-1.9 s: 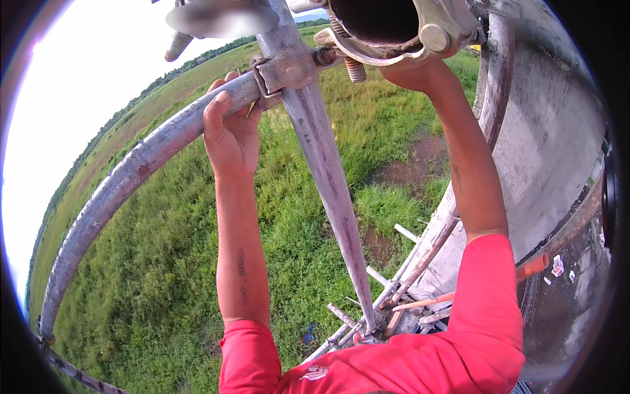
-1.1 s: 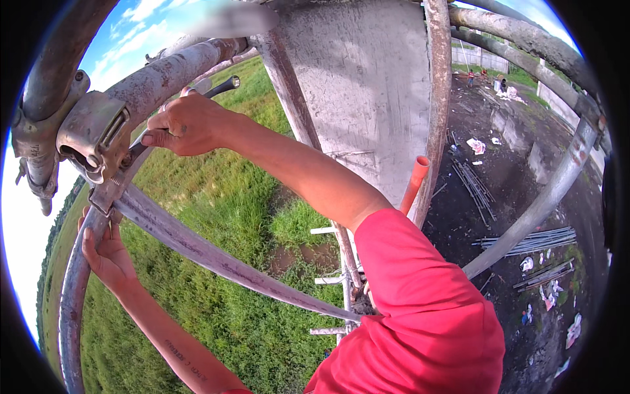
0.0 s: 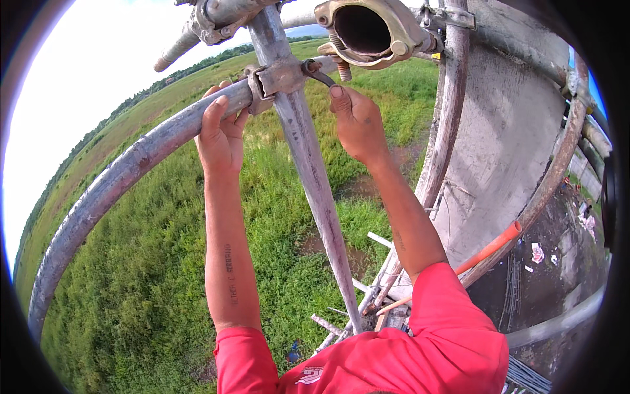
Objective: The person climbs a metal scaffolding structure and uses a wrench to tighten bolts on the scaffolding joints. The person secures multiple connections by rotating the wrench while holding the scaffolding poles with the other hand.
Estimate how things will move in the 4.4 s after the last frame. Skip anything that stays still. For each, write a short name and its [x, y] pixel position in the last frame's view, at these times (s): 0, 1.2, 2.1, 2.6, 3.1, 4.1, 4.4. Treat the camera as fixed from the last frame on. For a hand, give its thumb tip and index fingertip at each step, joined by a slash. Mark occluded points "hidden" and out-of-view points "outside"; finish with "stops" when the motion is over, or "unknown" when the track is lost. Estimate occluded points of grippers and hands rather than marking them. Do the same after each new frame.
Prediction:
dark metal double-ended ring wrench: [339, 93] [345, 108] [329, 62] [341, 101] [364, 71] [326, 58] [329, 59]
right hand: [334, 81]/[342, 108] [334, 77]/[343, 94] [339, 65]/[338, 50] [333, 85]/[335, 109] [353, 69]/[356, 77] [349, 51]/[351, 54] [343, 48]/[344, 53]

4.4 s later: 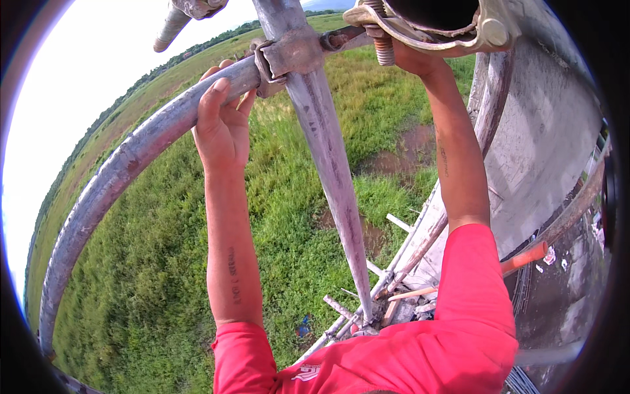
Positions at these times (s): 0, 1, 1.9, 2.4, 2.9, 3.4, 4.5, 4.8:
dark metal double-ended ring wrench: [354, 33] [349, 33] [404, 45] [357, 36] [359, 36] [423, 59] [374, 70] [394, 46]
right hand: [371, 20]/[372, 26] [375, 39]/[360, 27] [394, 39]/[392, 43] [379, 41]/[370, 25] [364, 38]/[361, 26] [426, 59]/[394, 85] [374, 60]/[374, 93] [400, 45]/[395, 70]

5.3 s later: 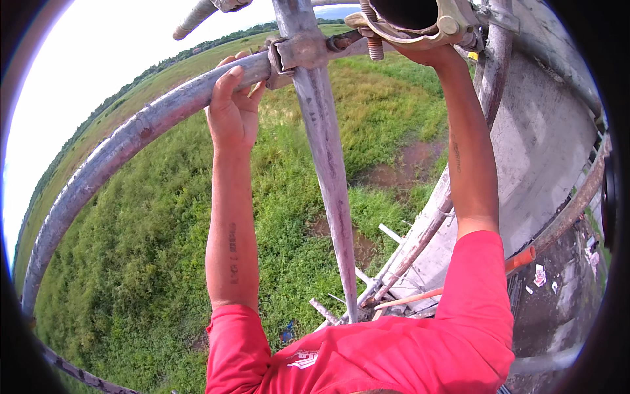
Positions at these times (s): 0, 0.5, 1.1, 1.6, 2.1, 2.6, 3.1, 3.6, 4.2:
dark metal double-ended ring wrench: [354, 36] [360, 41] [380, 99] [401, 68] [379, 39] [382, 98] [400, 56] [382, 44] [410, 84]
right hand: [370, 34]/[365, 17] [374, 39]/[375, 21] [379, 107]/[383, 135] [404, 71]/[403, 80] [399, 44]/[390, 32] [386, 106]/[381, 132] [408, 60]/[407, 50] [400, 48]/[391, 35] [417, 83]/[412, 111]

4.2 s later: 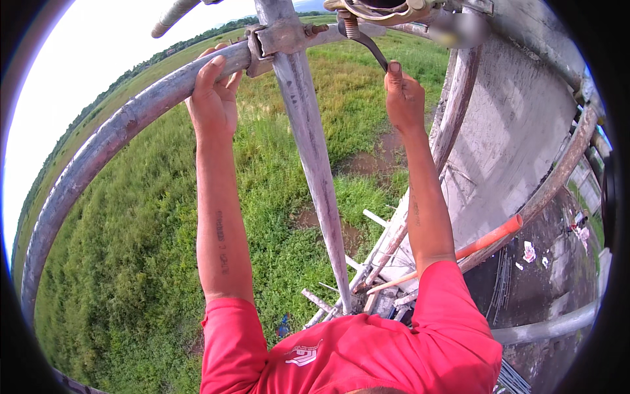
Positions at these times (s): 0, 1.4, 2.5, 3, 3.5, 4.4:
dark metal double-ended ring wrench: [386, 66] hidden hidden hidden hidden [364, 101]
left hand: [216, 59]/[214, 48] [206, 178]/[205, 174] unknown

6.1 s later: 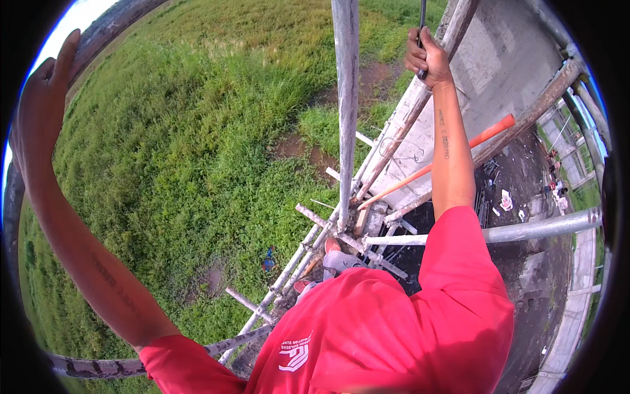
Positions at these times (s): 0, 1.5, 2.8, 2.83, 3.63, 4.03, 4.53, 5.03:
dark metal double-ended ring wrench: [422, 20] outside [255, 8] [262, 10] outside outside outside outside
left hand: [81, 48]/[54, 73] outside outside outside/[279, 0] outside outside [243, 5]/[240, 24] outside

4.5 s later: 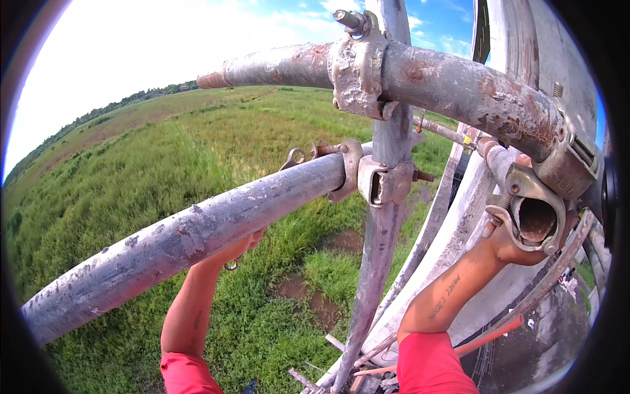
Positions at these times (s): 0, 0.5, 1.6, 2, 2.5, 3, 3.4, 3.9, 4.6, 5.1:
dark metal double-ended ring wrench: [283, 169] [297, 165] [325, 139] [307, 159] [296, 165] [267, 171] [318, 156] [308, 149] [306, 156] [311, 154]
left hand: [263, 205]/[257, 228] [260, 194]/[273, 192] [350, 135]/[334, 120] [300, 198]/[303, 200] [260, 199]/[280, 184] [270, 185]/[268, 189] [324, 204]/[324, 204] [319, 146]/[327, 148] [281, 199]/[272, 215] [296, 207]/[294, 199]
right hand: [536, 199]/[577, 208] [533, 222]/[569, 211] [534, 197]/[569, 195] [534, 213]/[568, 206] [536, 214]/[565, 207] [525, 218]/[565, 207] [546, 220]/[563, 191] [540, 202]/[563, 188] [542, 205]/[551, 180] [544, 217]/[567, 200]

